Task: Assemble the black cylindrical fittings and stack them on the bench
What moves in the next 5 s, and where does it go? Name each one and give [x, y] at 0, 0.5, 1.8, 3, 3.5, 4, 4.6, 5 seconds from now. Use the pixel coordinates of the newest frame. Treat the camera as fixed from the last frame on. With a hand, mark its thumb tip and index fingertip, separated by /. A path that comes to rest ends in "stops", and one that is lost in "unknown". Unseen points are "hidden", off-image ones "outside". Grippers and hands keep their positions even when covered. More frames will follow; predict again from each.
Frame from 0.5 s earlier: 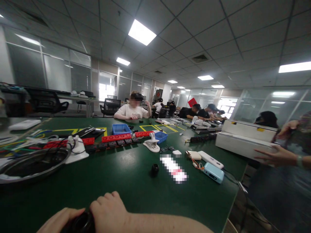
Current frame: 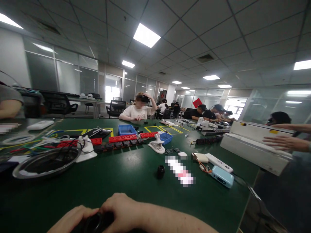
large black cylindrical fitting: [95, 223] [94, 225] [95, 231] [85, 230] [87, 230] [86, 231] [90, 225] [87, 220]
right hand: outside/[103, 225] outside/[98, 222] outside/[103, 224] unknown

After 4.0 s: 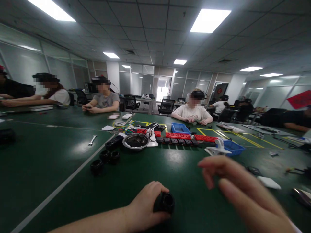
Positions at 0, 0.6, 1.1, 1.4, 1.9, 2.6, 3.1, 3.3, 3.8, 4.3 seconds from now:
large black cylindrical fitting: [164, 203] [166, 200] [162, 194] [164, 196] [162, 192] [162, 190] [161, 188] [162, 189] [162, 187] [164, 190]
left hand: [167, 219]/[168, 195] [169, 213]/[170, 194] [164, 202]/[164, 188] [162, 205]/[170, 189] [162, 199]/[167, 186] [162, 196]/[166, 184] [159, 195]/[162, 183] [162, 193]/[165, 183] [161, 193]/[165, 181] [161, 195]/[169, 182]
right hand: [211, 200]/[201, 184] [172, 221]/[167, 205] [159, 214]/[162, 190] [168, 214]/[165, 198] [161, 212]/[160, 188] [160, 212]/[160, 185] [158, 203]/[165, 190] [159, 207]/[161, 185] [160, 203]/[165, 189] [168, 207]/[163, 189]

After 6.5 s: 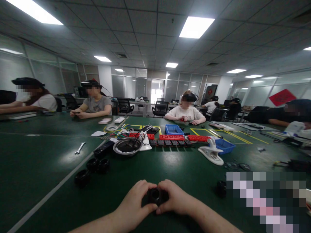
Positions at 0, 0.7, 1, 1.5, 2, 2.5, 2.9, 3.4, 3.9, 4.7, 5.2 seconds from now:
left hand: [154, 206]/[157, 191] [155, 205]/[158, 190] [153, 207]/[153, 193] [153, 207]/[162, 188] [151, 208]/[152, 192] [153, 211]/[158, 192] [153, 208]/[158, 190] [152, 210]/[154, 191] [152, 210]/[159, 190] [150, 207]/[156, 190] [152, 214]/[159, 194]
right hand: [156, 217]/[158, 198] [159, 212]/[157, 199] [151, 212]/[158, 197] [160, 216]/[157, 200] [147, 215]/[157, 200] [157, 216]/[158, 199] [150, 224]/[153, 192] [150, 219]/[158, 200] [161, 213]/[157, 199] [155, 219]/[154, 195] [158, 219]/[157, 202]

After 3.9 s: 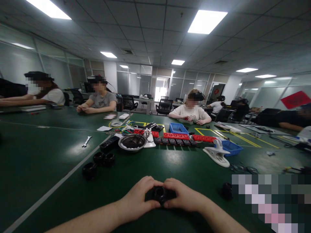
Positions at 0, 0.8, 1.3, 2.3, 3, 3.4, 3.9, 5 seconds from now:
left hand: [157, 206]/[165, 187] [155, 203]/[162, 188] [157, 210]/[164, 191] [158, 203]/[157, 189] [160, 202]/[162, 190] [162, 200]/[165, 188] [160, 200]/[159, 189] [157, 201]/[164, 188]
right hand: [166, 210]/[162, 196] [159, 215]/[159, 191] [163, 215]/[161, 199] [153, 210]/[163, 197] [155, 213]/[162, 195] [160, 216]/[159, 195] [152, 209]/[163, 195] [159, 214]/[159, 193]

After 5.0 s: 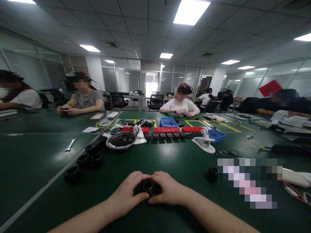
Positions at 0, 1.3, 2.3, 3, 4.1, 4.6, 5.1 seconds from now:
large black cylindrical fitting: [147, 186] [146, 187] [145, 187] [142, 192] [175, 220] [109, 188] [87, 175]
small black threaded fitting: hidden hidden [161, 172] [157, 178] stops
left hand: [146, 194]/[153, 181] [147, 194]/[151, 181] [148, 200]/[148, 186] [148, 207]/[144, 189] [149, 219]/[148, 198] unknown
right hand: [149, 207]/[149, 186] [147, 203]/[153, 189] [159, 178]/[159, 168] [149, 201]/[151, 191] [173, 232]/[177, 223] [101, 197]/[113, 188] [152, 173]/[157, 161]

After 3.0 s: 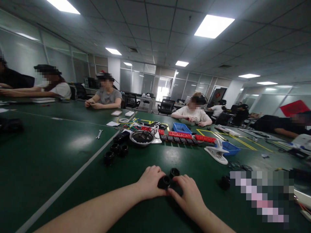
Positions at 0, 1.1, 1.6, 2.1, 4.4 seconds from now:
large black cylindrical fitting: [164, 183] [194, 210] [137, 174] [122, 159] [122, 159]
left hand: [170, 195]/[165, 180] [172, 203]/[169, 188] unknown
right hand: [171, 190]/[171, 183] [192, 219]/[194, 213] [133, 179]/[140, 174] [172, 169]/[176, 160] [144, 157]/[141, 153]

